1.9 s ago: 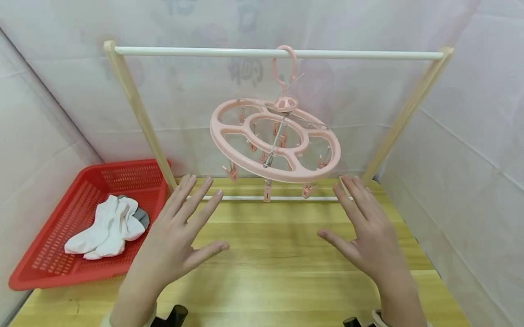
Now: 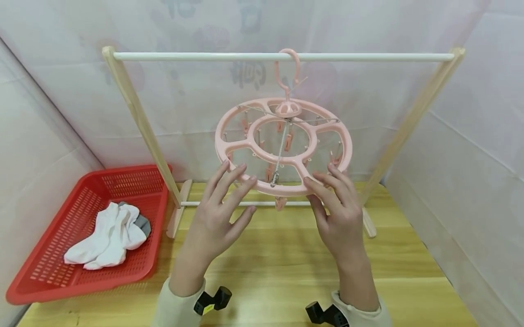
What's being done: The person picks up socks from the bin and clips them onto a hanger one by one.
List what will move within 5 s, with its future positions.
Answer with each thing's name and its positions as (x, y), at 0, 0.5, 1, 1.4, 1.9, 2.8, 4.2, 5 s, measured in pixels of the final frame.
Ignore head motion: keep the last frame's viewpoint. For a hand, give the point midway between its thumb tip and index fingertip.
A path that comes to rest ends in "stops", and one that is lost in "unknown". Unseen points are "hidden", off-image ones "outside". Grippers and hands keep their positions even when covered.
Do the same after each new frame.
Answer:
white ankle sock: (98, 237) (98, 237) (98, 237) (98, 237) (98, 237) (98, 237) (98, 237) (110, 224)
left hand: (263, 194) (261, 195) (266, 195) (268, 194) (268, 195) (266, 194) (118, 204) (123, 234)
right hand: (315, 188) (313, 190) (306, 195) (295, 217) (280, 197) (276, 199) (288, 204) (288, 204)

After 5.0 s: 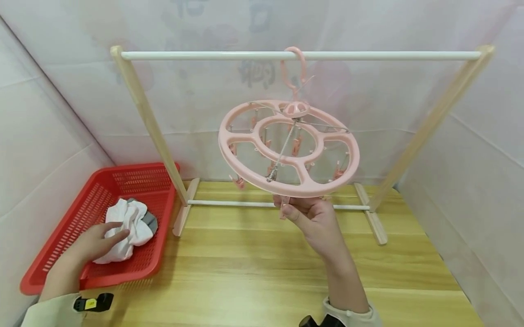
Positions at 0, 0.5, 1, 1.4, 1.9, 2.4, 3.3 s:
white ankle sock: (115, 221) (119, 224) (120, 226) (119, 228) (137, 215) (202, 219) hidden
left hand: (130, 230) (139, 240) (125, 238) (113, 220) (129, 197) (189, 198) unknown

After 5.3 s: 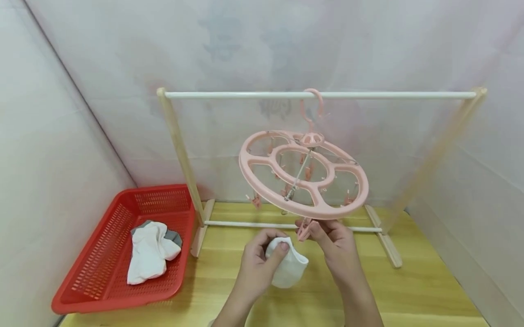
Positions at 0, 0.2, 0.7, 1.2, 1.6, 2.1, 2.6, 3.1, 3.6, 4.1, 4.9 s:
white ankle sock: (287, 263) (288, 266) (288, 268) (288, 270) (287, 255) (292, 257) (295, 258) (297, 257) (300, 260) (300, 262) (280, 267)
left hand: (297, 244) (298, 239) (303, 243) (295, 237) (301, 236) (303, 239) (303, 241) (305, 240) (311, 244) (311, 244) (307, 204)

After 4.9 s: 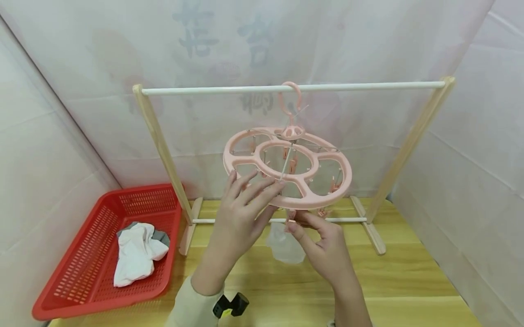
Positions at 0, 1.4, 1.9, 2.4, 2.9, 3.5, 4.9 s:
left hand: (288, 195) (270, 203) (291, 208) (285, 205) (282, 204) (281, 205) (152, 216)
right hand: (298, 221) (328, 210) (321, 212) (323, 214) (305, 220) (294, 226) (295, 228)

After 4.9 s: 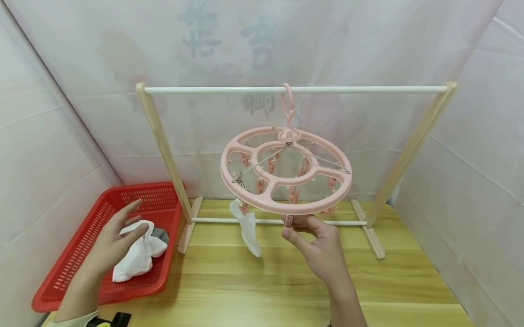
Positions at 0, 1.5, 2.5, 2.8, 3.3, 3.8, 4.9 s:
white ankle sock: (138, 252) (138, 245) (135, 230) (144, 222) (174, 226) (212, 235) (257, 244)
left hand: (151, 213) (138, 240) (126, 213) (139, 210) (173, 215) (211, 225) (257, 233)

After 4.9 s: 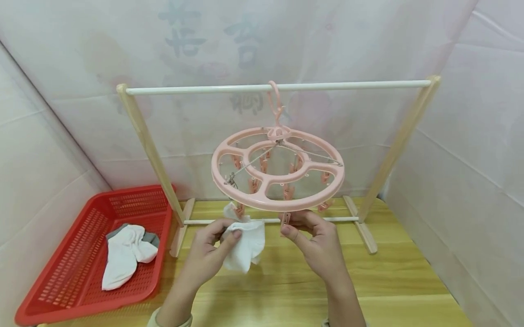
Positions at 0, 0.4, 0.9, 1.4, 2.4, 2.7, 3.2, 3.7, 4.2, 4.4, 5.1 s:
white ankle sock: (245, 244) (256, 247) (256, 246) (262, 251) (267, 254) (268, 257) (266, 254) (270, 248) stops
left hand: (248, 234) (260, 236) (265, 231) (275, 240) (282, 238) (283, 238) (282, 236) (282, 232) (284, 204) (281, 202) (276, 209)
right hand: (291, 224) (291, 224) (296, 217) (300, 216) (295, 219) (294, 221) (287, 223) (283, 225) (282, 225) (284, 225) (319, 201)

